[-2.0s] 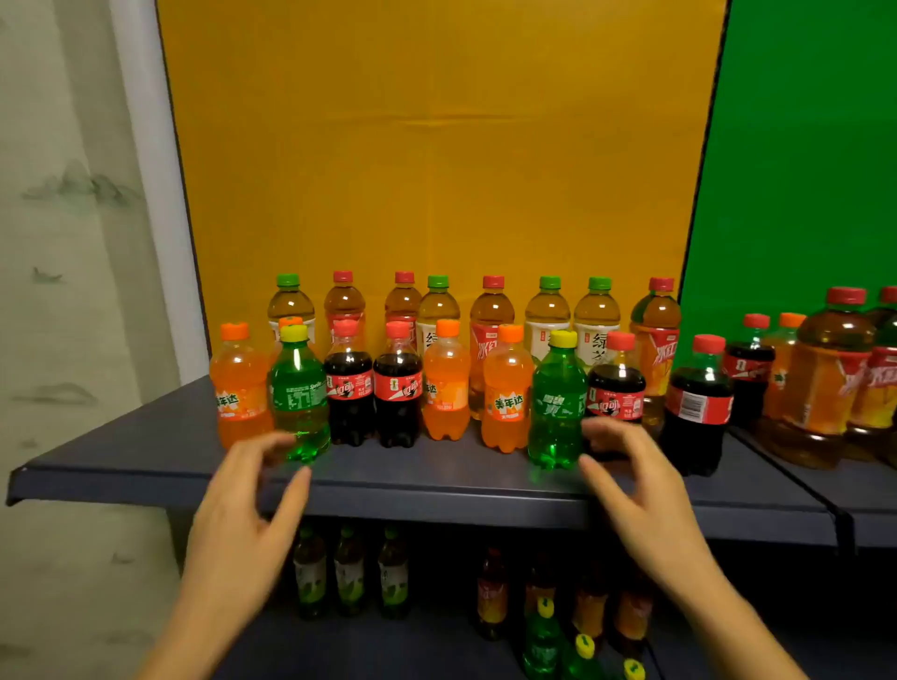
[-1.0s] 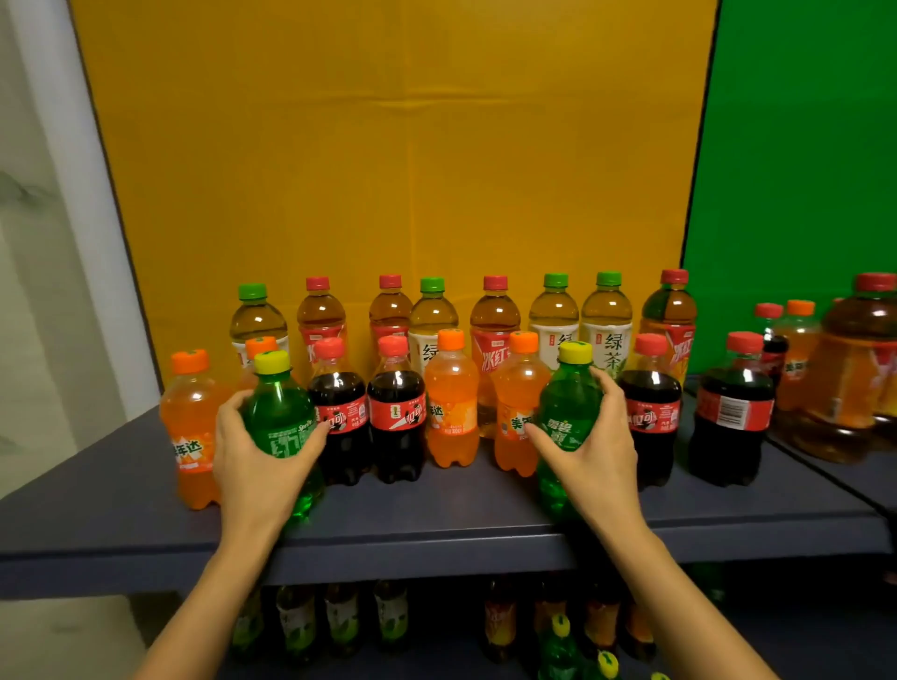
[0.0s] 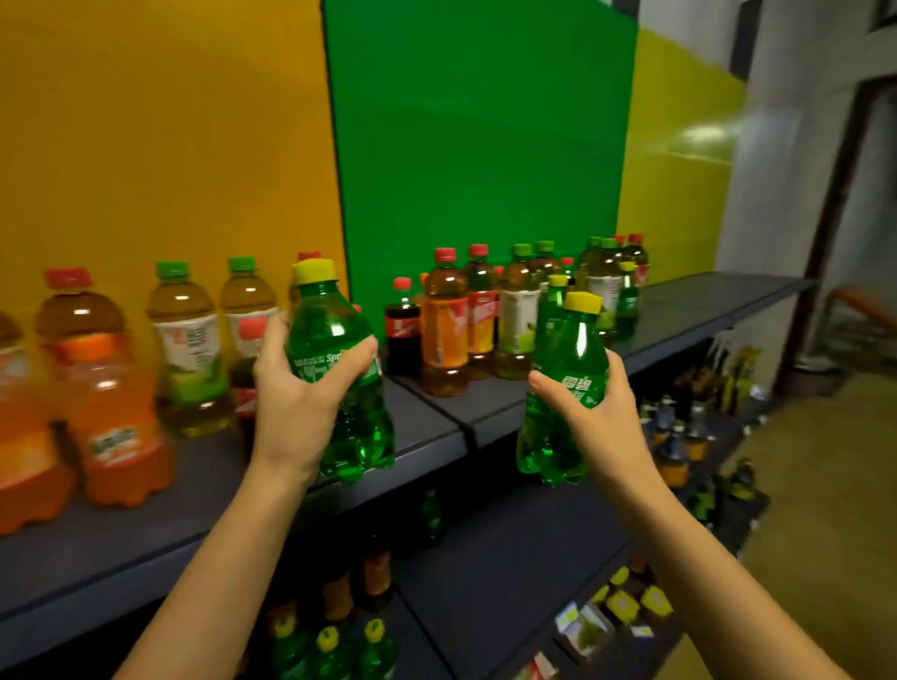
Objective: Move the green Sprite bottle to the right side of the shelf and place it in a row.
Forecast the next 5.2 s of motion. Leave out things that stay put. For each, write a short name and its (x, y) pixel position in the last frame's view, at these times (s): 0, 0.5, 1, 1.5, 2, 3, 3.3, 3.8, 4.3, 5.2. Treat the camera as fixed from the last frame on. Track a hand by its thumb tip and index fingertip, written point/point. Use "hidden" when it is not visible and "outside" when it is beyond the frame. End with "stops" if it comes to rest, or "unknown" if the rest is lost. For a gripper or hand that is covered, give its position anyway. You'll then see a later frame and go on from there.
small green Sprite bottle: (336, 376) (617, 348) (694, 309) (708, 285) (682, 279) (629, 286) stops
small green Sprite bottle: (566, 393) (757, 361) (764, 315) (743, 285) (692, 277) (642, 282) stops
left hand: (381, 343)/(339, 306) (645, 331)/(617, 300) (720, 296)/(694, 275) (731, 274)/(701, 259) (691, 274)/(672, 258) (640, 296)/(613, 279) (638, 296)/(614, 277) (644, 296)/(616, 278) (640, 296)/(613, 279) (632, 293)/(608, 277)
right hand: (532, 372)/(568, 339) (735, 343)/(762, 320) (746, 301)/(768, 287) (731, 276)/(741, 264) (686, 275)/(687, 263) (648, 296)/(638, 278) (643, 296)/(636, 277) stops

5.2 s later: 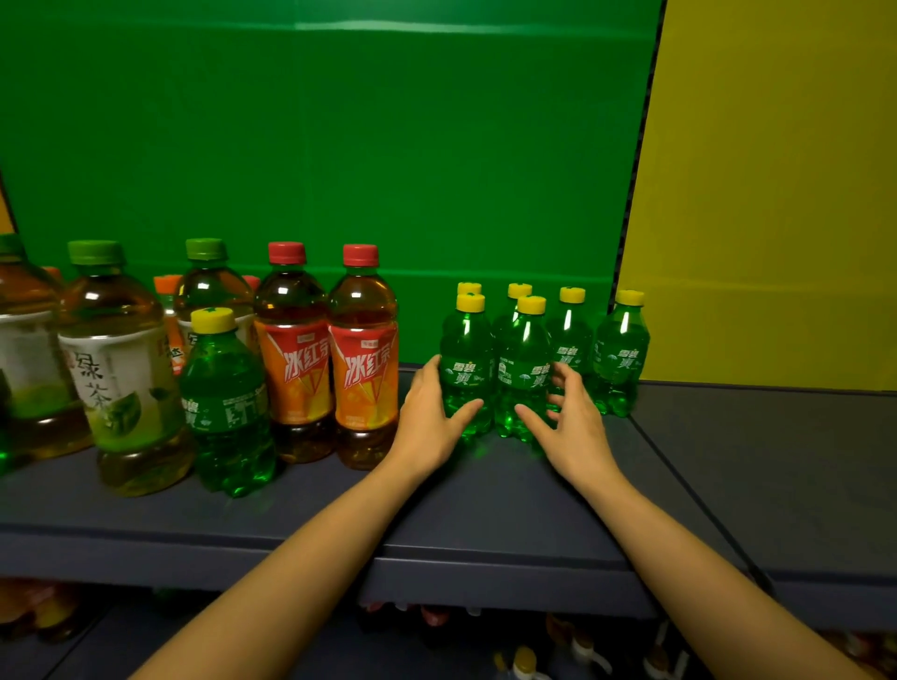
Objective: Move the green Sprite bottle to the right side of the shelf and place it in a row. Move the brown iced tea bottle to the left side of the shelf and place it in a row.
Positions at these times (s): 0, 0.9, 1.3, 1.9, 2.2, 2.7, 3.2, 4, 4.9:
small green Sprite bottle: hidden outside outside outside (106, 326) (610, 367) (596, 385) (585, 375) (579, 373)
small green Sprite bottle: (227, 402) (227, 402) (220, 402) (294, 406) (499, 360) (695, 356) (644, 381) (636, 377) (638, 375)
left hand: (479, 395)/(434, 343) outside outside outside (200, 403)/(157, 311) (664, 413)/(592, 357) (640, 422)/(579, 363) (606, 413)/(556, 416) (293, 393)/(251, 355)
right hand: (514, 405)/(551, 357) (172, 423)/(230, 351) (151, 444)/(233, 363) (221, 456)/(307, 370) (439, 403)/(524, 335) (666, 391)/(703, 335) (622, 413)/(654, 361) (615, 413)/(653, 360) (383, 380)/(421, 323)

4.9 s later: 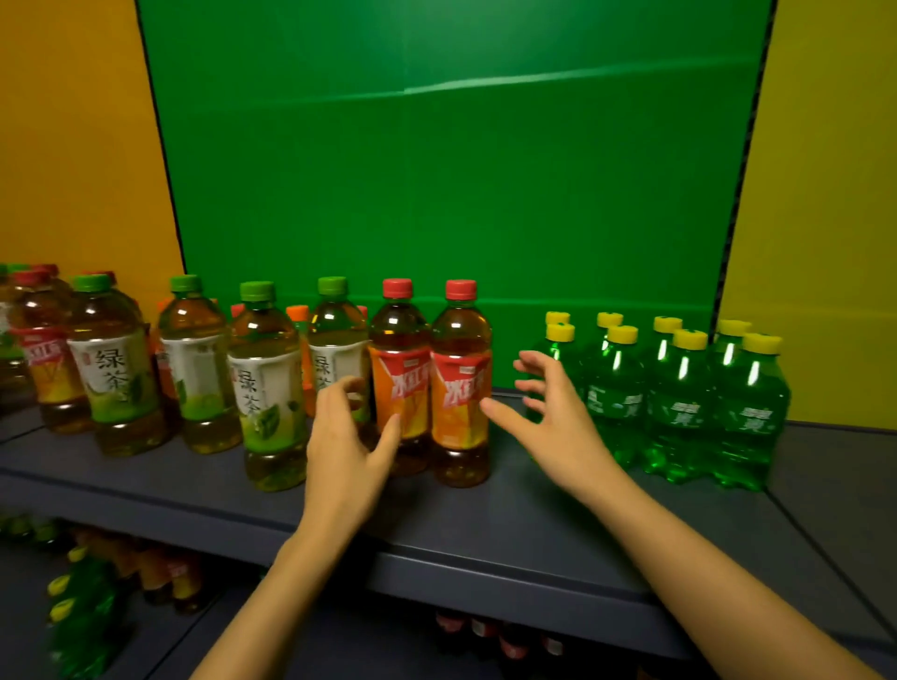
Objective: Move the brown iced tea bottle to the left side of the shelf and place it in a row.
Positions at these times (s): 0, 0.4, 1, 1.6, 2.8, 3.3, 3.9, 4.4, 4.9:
red-capped iced tea bottle: (401, 377) (403, 373) (413, 399) outside outside outside outside outside outside
red-capped iced tea bottle: (460, 383) (467, 385) (477, 408) (225, 381) outside (44, 345) (47, 330) stops
left hand: (400, 412)/(366, 377) (431, 428)/(380, 365) (439, 445)/(404, 394) (38, 464)/(11, 391) outside outside outside outside outside
right hand: (480, 404)/(513, 352) (424, 414)/(472, 380) (435, 423)/(467, 396) (159, 423)/(216, 371) outside outside/(57, 339) outside outside outside

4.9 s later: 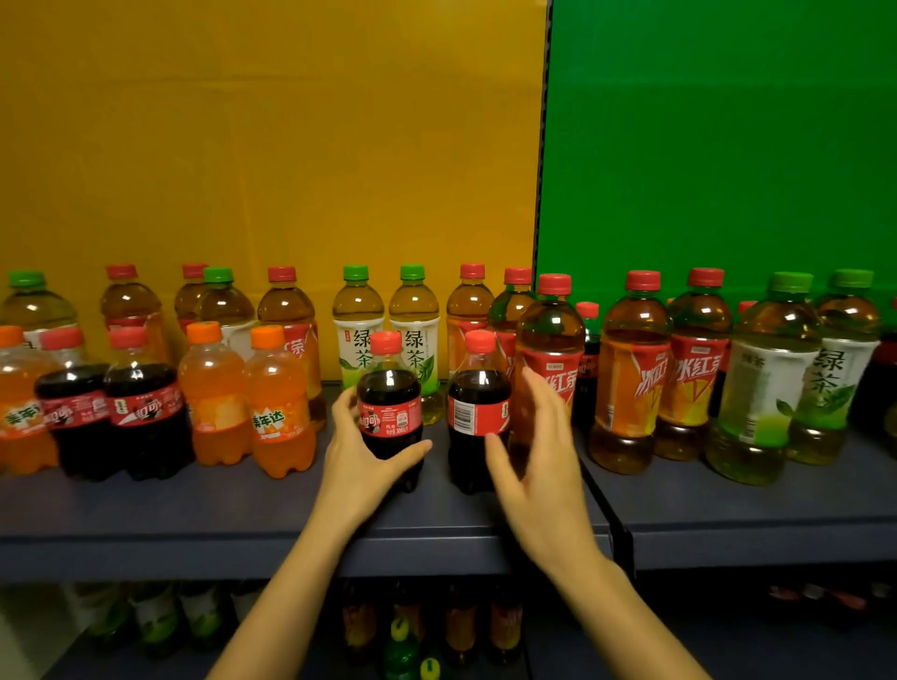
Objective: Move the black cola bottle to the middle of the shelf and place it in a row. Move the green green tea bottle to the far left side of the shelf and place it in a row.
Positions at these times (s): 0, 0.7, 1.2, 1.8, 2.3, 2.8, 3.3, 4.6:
small black cola bottle: (390, 411) (375, 432) (613, 414) (846, 425) (830, 410) (822, 405) (812, 407) (812, 407)
small black cola bottle: (478, 411) (449, 421) (710, 414) outside (878, 404) (885, 399) (878, 400) (878, 400)
left hand: (431, 444)/(365, 382) (424, 467)/(386, 407) (698, 474)/(630, 384) outside/(847, 402) outside/(820, 381) (887, 434)/(828, 374) outside outside
right hand: (485, 427)/(519, 360) (413, 463)/(468, 411) (659, 448)/(702, 383) (892, 441)/outside (889, 416)/outside outside outside outside

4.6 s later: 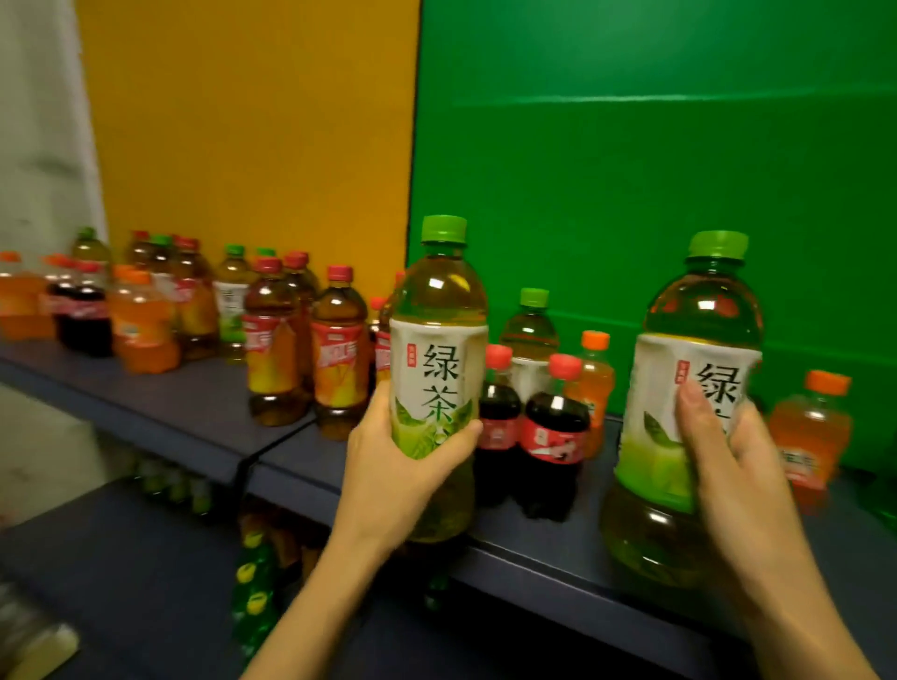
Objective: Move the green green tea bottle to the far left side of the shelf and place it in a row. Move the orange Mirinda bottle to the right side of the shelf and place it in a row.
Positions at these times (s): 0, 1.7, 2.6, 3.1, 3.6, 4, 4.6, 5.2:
green tea bottle: (437, 381) outside (1, 268) (42, 265) outside stops
green tea bottle: (687, 409) outside outside outside stops
small orange Mirinda bottle: hidden (91, 313) (91, 313) (91, 313) (91, 313) (91, 313) (70, 311) (7, 289)
small orange Mirinda bottle: hidden hidden (29, 289) (29, 289) (29, 289) (29, 289) (43, 293) outside
left hand: (489, 436)/(448, 382) outside outside/(19, 277) (27, 271)/(52, 275) outside outside (14, 305)/(18, 283) outside
right hand: (704, 405)/(657, 372) outside outside outside/(11, 278) outside outside/(14, 258) (33, 292)/(58, 286) outside

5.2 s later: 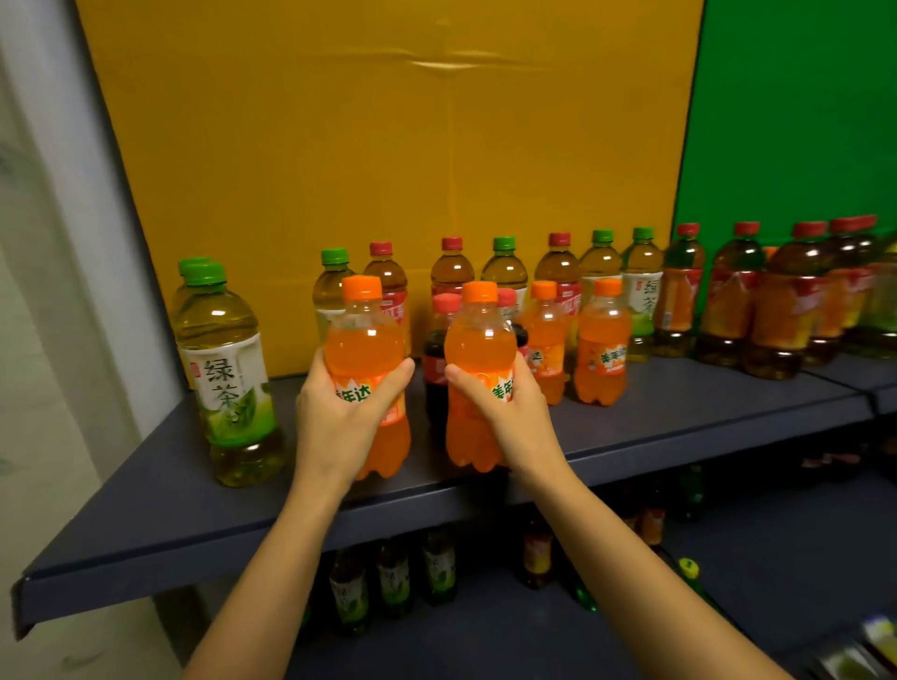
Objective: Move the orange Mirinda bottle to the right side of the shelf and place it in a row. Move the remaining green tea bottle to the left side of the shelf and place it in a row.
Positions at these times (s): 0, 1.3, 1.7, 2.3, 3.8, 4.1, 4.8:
small orange Mirinda bottle: (367, 379) outside outside outside outside outside hidden
small orange Mirinda bottle: (481, 376) outside outside outside hidden outside hidden
left hand: (417, 365)/(374, 333) outside outside outside outside outside outside/(889, 262)
right hand: (446, 369)/(468, 344) outside outside outside outside outside outside

